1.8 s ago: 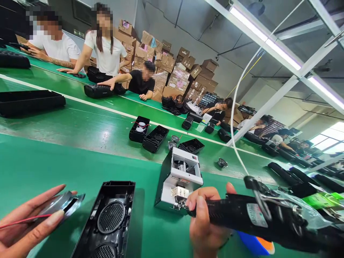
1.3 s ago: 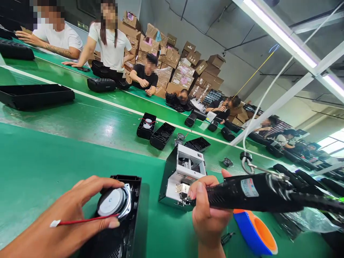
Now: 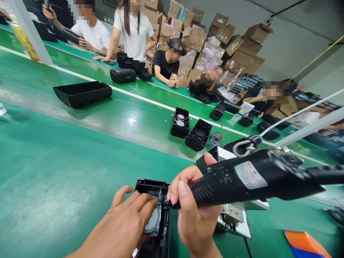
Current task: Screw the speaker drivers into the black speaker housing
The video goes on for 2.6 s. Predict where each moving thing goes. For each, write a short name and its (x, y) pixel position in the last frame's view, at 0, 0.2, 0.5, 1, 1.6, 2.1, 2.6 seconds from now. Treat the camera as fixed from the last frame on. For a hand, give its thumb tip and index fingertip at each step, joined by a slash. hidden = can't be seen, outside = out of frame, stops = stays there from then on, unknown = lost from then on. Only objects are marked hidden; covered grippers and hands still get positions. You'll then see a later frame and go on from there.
black electric screwdriver: (236, 181) (233, 179) (224, 179) (205, 185) hidden outside hidden
black speaker housing: (153, 231) (153, 231) (154, 232) (159, 241) (152, 236) (163, 252) outside
silver speaker driver with red wire: (150, 219) (151, 218) (151, 219) (153, 218) (148, 209) (158, 218) (160, 222)
left hand: (135, 234)/(159, 211) (134, 231)/(159, 210) (134, 232)/(159, 210) (137, 228)/(157, 217) (137, 219)/(155, 205) (146, 227)/(167, 211) (147, 234)/(169, 211)
right hand: (182, 178)/(209, 155) (181, 180)/(207, 155) (176, 182)/(199, 158) (163, 190)/(182, 172) (271, 226)/(342, 223) (279, 215)/(341, 206) outside/(258, 251)

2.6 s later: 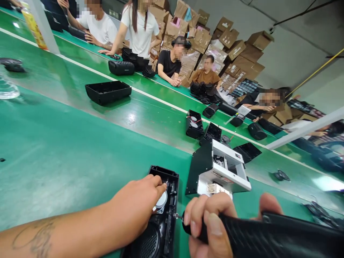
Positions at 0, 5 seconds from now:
black electric screwdriver: (274, 240) outside
silver speaker driver with red wire: (159, 199) (164, 188)
left hand: (147, 207)/(166, 192) outside/(152, 255)
right hand: (220, 205)/(233, 197) (247, 252)/outside

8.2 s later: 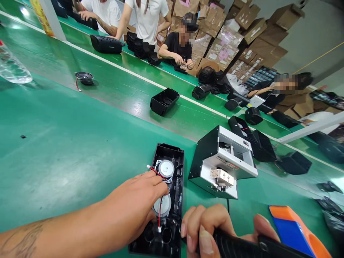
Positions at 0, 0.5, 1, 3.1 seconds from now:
black electric screwdriver: (247, 249) (242, 253) (225, 235) hidden
black speaker housing: (163, 199) (164, 199) (159, 187) (152, 191)
silver speaker driver with red wire: (166, 169) (166, 169) (166, 169) (142, 179)
silver speaker driver with red wire: (161, 204) (163, 204) (157, 201) (166, 197)
left hand: (144, 214)/(160, 208) (145, 214)/(160, 210) (145, 198)/(154, 196) (154, 227)/(166, 200)
right hand: (205, 230)/(206, 245) (189, 226)/(219, 226) (187, 221)/(206, 199) unknown

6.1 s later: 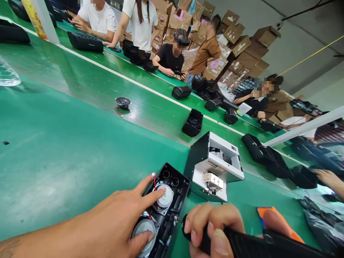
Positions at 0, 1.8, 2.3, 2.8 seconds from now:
black electric screwdriver: (258, 246) outside (329, 205) (271, 248)
black speaker housing: (157, 216) (153, 202) (157, 204) (158, 208)
silver speaker driver with red wire: (144, 235) (144, 219) (152, 223) (153, 225)
silver speaker driver with red wire: (164, 196) (158, 185) (159, 186) (161, 187)
left hand: (140, 235)/(163, 191) (138, 206)/(150, 180) (138, 219)/(153, 180) (143, 232)/(155, 183)
right hand: (218, 221)/(209, 234) (286, 205)/(330, 213) (247, 176)/(297, 171) (228, 218)/(223, 224)

